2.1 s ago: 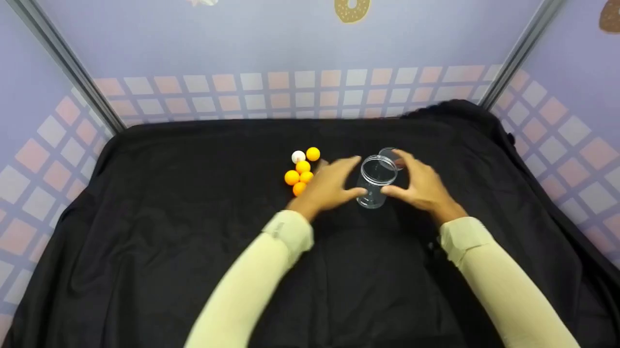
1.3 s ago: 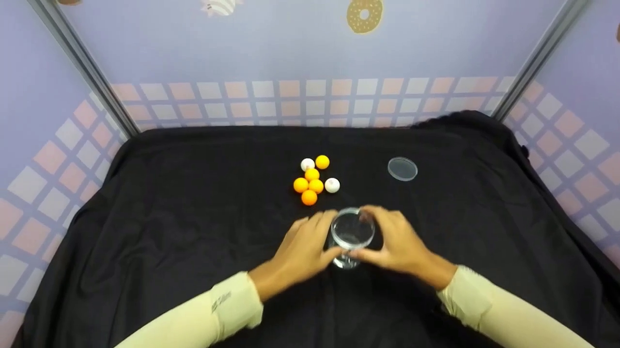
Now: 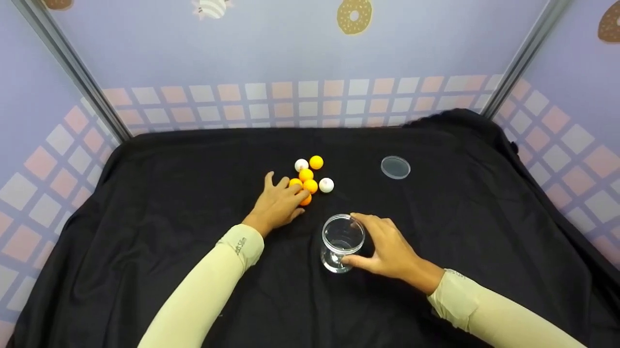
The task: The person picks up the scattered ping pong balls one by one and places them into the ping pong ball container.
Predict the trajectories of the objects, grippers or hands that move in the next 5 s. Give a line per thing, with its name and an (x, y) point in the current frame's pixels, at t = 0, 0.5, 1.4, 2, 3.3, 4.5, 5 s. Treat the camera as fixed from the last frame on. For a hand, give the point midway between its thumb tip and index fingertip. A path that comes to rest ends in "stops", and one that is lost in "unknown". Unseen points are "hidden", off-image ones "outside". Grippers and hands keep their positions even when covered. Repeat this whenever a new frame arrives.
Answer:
orange ping pong ball: (304, 198) (306, 198) (343, 225) (346, 233) (343, 259) stops
orange ping pong ball: (295, 185) (295, 185) (295, 185) (295, 185) (295, 186) (316, 190) (344, 225)
left hand: (301, 197) (303, 193) (339, 221) (342, 228) (294, 180) (313, 186) (340, 219)

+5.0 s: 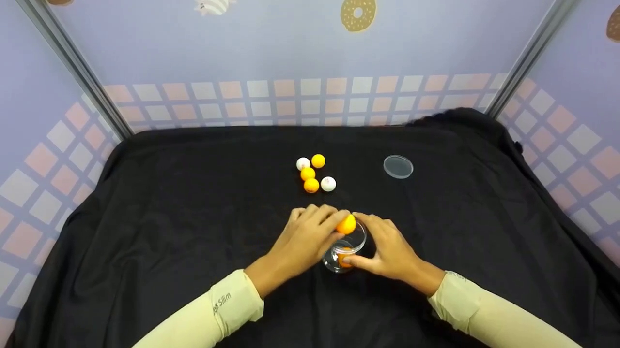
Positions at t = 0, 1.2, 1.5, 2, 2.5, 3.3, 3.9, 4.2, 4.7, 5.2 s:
orange ping pong ball: (346, 224) (347, 226) (347, 226) (338, 241) stops
white ping pong ball: (328, 184) (328, 184) (328, 184) (328, 184) (328, 184) (329, 184) (332, 179) (335, 183) (344, 204) (350, 225)
left hand: (342, 218) (344, 223) (344, 223) (342, 223) (343, 220) (328, 179) (329, 175) (333, 179) (342, 200) (347, 221)

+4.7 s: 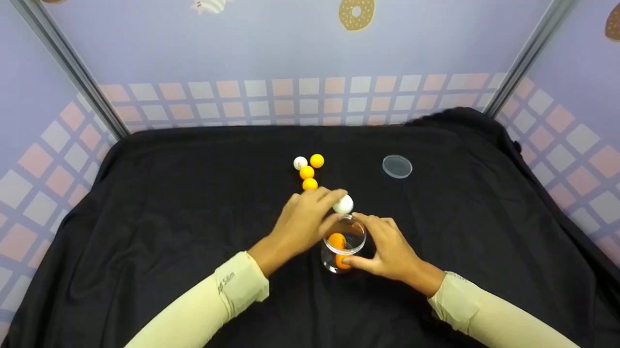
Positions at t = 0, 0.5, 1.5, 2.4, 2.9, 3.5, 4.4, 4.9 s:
white ping pong ball: (343, 204) (349, 225) (346, 232) (333, 251) stops
orange ping pong ball: (310, 185) (310, 185) (310, 185) (310, 185) (310, 185) (311, 185) (312, 186) (332, 192)
left hand: (341, 200) (346, 221) (343, 229) (342, 227) (331, 199) (315, 172) (316, 181) (337, 188)

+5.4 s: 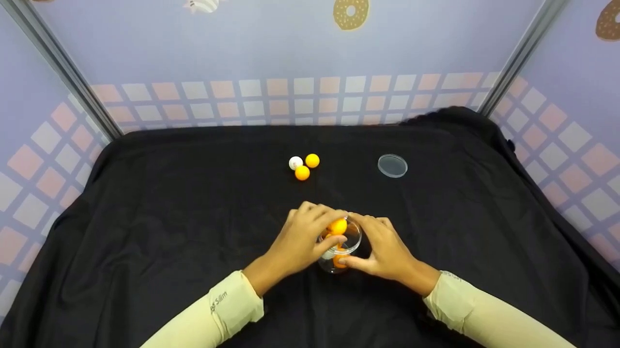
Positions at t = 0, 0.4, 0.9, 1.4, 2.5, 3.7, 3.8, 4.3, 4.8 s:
orange ping pong ball: (337, 225) (339, 226) (340, 227) (340, 227) (340, 229) (346, 240) stops
white ping pong ball: (295, 163) (295, 163) (295, 163) (295, 163) (295, 163) (295, 163) (295, 163) (292, 153) (292, 140)
left hand: (343, 221) (346, 224) (346, 224) (346, 225) (346, 225) (323, 171) (319, 166) (303, 170) (303, 170)

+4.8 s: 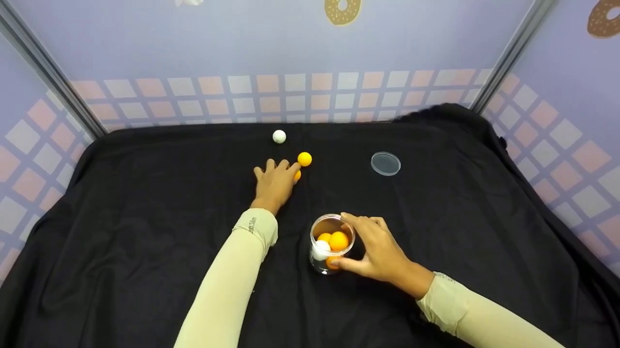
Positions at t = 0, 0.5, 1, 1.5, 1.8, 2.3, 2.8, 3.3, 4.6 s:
orange ping pong ball: (294, 174) (306, 173) (316, 203) (331, 231) (332, 232) (333, 232) (332, 232) (334, 247) (334, 247)
left hand: (295, 169) (306, 169) (316, 199) (330, 227) (331, 230) (331, 231) (331, 232) (331, 230) (307, 155)

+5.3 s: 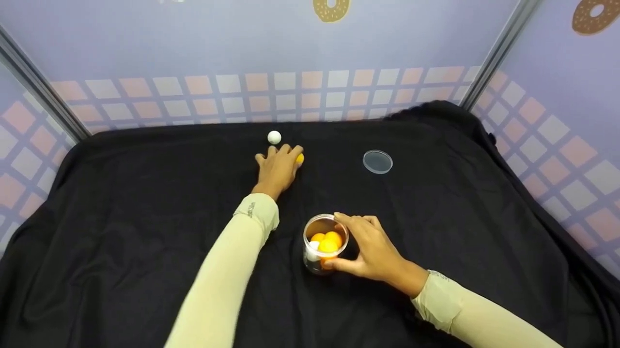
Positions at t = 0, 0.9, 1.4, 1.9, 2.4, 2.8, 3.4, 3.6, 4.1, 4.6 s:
orange ping pong ball: (297, 159) (318, 221) (319, 231) stops
left hand: (298, 153) (320, 217) (319, 232) (319, 231) (319, 230) (318, 228) (292, 158) (281, 143) (278, 135) (270, 147)

